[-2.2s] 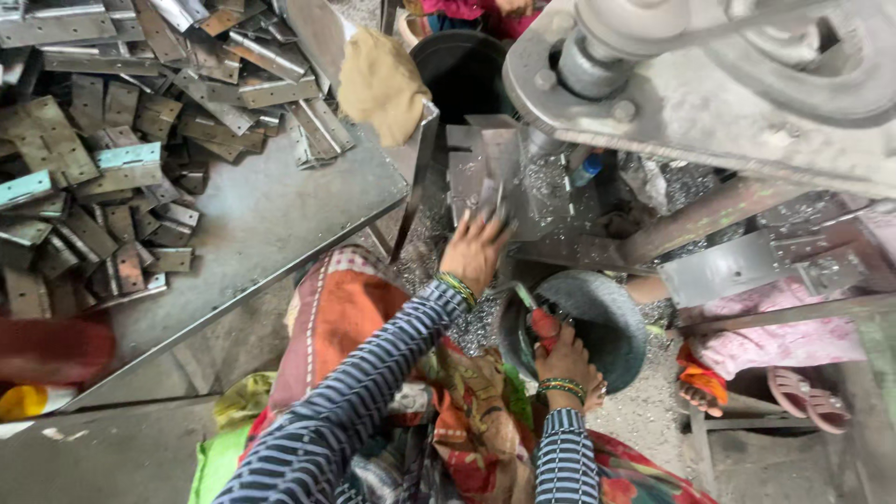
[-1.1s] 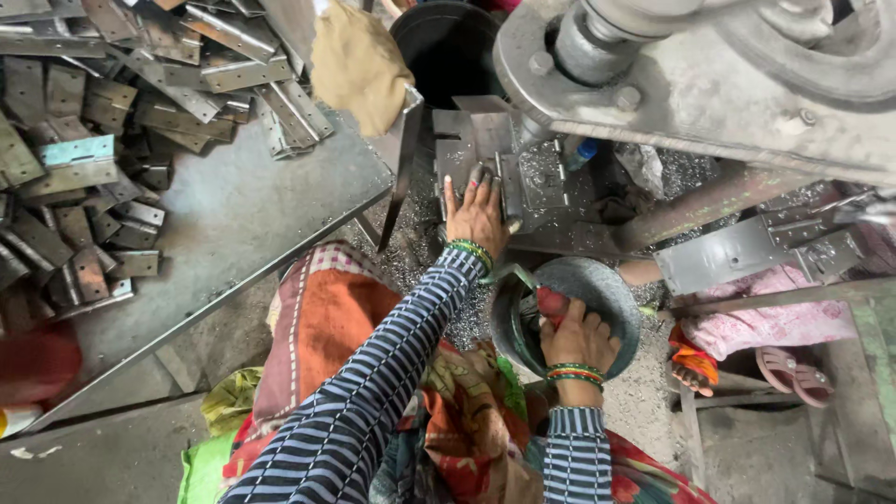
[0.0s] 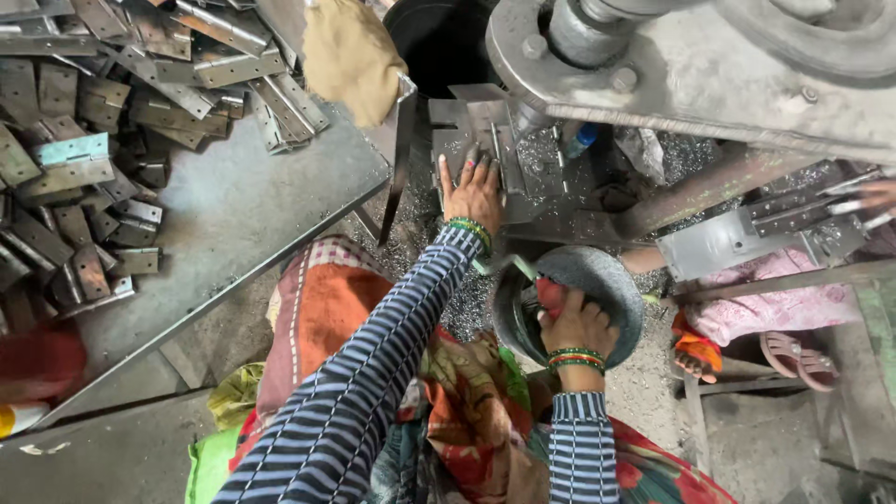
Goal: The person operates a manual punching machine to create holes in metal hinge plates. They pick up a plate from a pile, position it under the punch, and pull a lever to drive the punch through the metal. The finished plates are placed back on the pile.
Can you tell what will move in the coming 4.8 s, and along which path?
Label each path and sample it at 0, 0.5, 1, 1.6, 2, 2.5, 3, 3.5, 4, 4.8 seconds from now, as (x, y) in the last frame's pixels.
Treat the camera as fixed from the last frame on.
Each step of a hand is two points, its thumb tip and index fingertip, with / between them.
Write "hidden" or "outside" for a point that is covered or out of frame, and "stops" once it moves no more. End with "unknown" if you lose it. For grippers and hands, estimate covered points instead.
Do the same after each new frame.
red-handled machine lever: (549, 294) (538, 306) (534, 308) (536, 308) (531, 313) (546, 297) (537, 299) (543, 296) (532, 308) (547, 295)
gray steel hinge: (494, 157) (493, 144) (493, 144) (485, 126) (487, 126) (494, 173) (506, 183) (492, 192) (492, 179) (490, 153)
left hand: (503, 191)/(495, 158) (491, 174)/(494, 143) (492, 173)/(495, 144) (482, 150)/(489, 125) (480, 155)/(490, 127) (507, 227)/(490, 176) (502, 189)/(493, 174) (495, 231)/(492, 184) (498, 226)/(490, 184) (494, 185)/(489, 155)
right hand: (543, 319)/(573, 296) (526, 331)/(562, 303) (523, 332)/(557, 299) (524, 333)/(559, 301) (523, 325)/(552, 298) (541, 318)/(570, 297) (532, 320)/(559, 302) (530, 318)/(565, 296) (522, 328)/(557, 298) (541, 321)/(571, 302)

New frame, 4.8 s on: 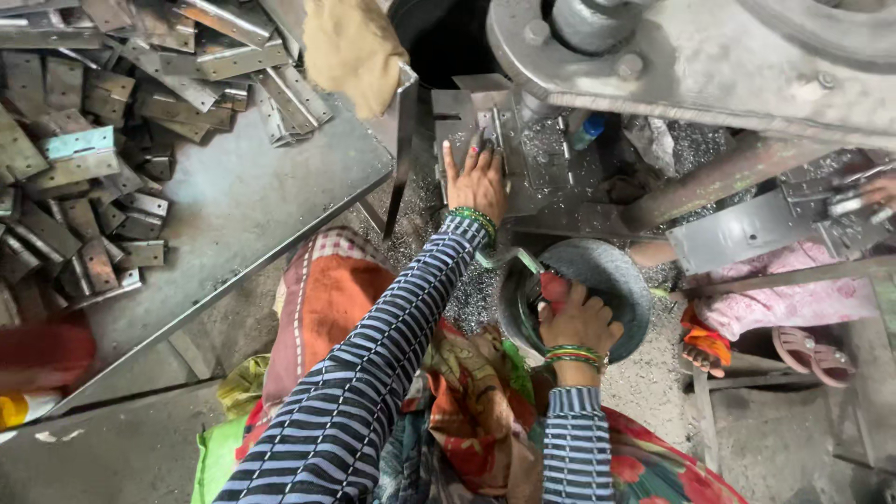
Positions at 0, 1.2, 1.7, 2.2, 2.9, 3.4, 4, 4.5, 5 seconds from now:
red-handled machine lever: (553, 288) (551, 296) (552, 302) (561, 315) (541, 295) (537, 294) (550, 281) (546, 294) (541, 298)
gray steel hinge: (496, 144) (491, 91) hidden hidden hidden hidden hidden hidden hidden
brownish steel hinge: (295, 99) (295, 99) (295, 99) (289, 103) (266, 184) (484, 168) (500, 181) (499, 172) (496, 156)
turquoise and brown hinge: hidden hidden hidden hidden (292, 196) (273, 194) stops
left hand: (499, 177)/(495, 146) (502, 161)/(503, 126) (344, 165)/(336, 141) (319, 112)/(271, 69) (286, 179)/(263, 159) (489, 187)/(477, 157) (519, 218)/(495, 174) (500, 211)/(492, 177) (506, 192)/(492, 157)
right hand: (546, 315)/(578, 295) (539, 317)/(572, 291) (541, 325)/(570, 298) (551, 335)/(580, 308) (534, 317)/(559, 292) (532, 316)/(559, 292) (547, 309)/(578, 292) (537, 323)/(571, 297) (530, 325)/(565, 298)

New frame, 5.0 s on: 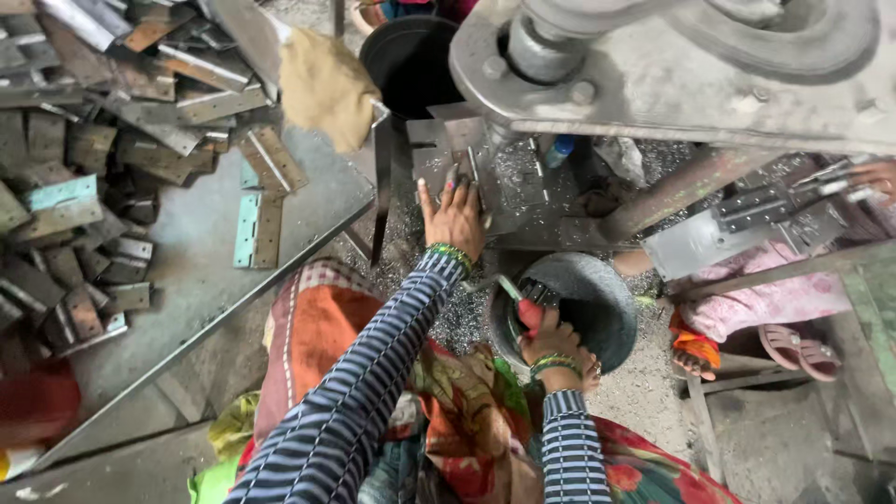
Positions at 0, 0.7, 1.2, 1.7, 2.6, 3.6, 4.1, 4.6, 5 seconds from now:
brownish steel hinge: (473, 179) (467, 153) (466, 147) (510, 241) (481, 197) (482, 203) (478, 195) (472, 183) (471, 166)
left hand: (485, 213)/(470, 181) (460, 183)/(468, 149) (476, 179)/(466, 144) (483, 241)/(498, 224) (497, 230)/(478, 191) (491, 241)/(473, 205) (485, 230)/(472, 199) (480, 216)/(470, 188) (464, 200)/(470, 169)
right hand: (521, 341)/(553, 312) (532, 326)/(560, 299) (525, 334)/(553, 309) (526, 325)/(555, 299) (528, 331)/(556, 312) (529, 330)/(558, 307) (520, 338)/(554, 309) (516, 339)/(545, 307) (516, 329)/(545, 302)

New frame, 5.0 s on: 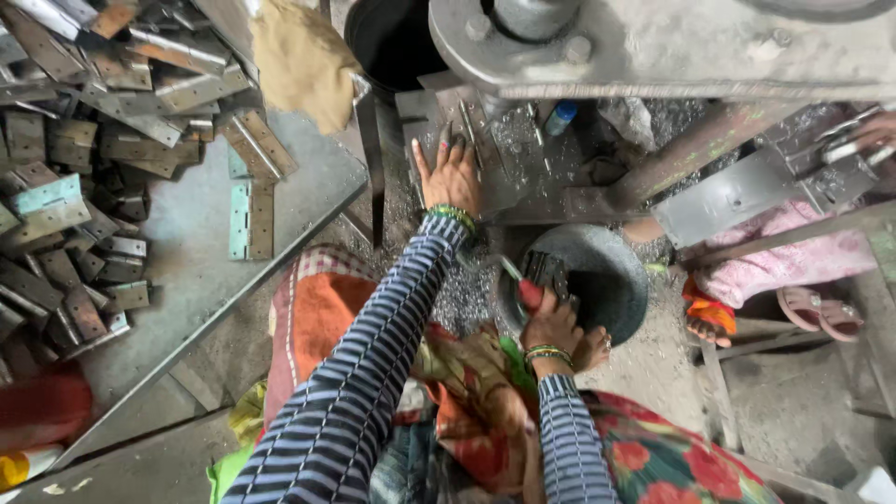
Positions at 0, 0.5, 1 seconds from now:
brownish steel hinge: (469, 137) (462, 117) (456, 103)
left hand: (464, 174)/(468, 141) (453, 142)/(458, 116) (476, 164)/(470, 134)

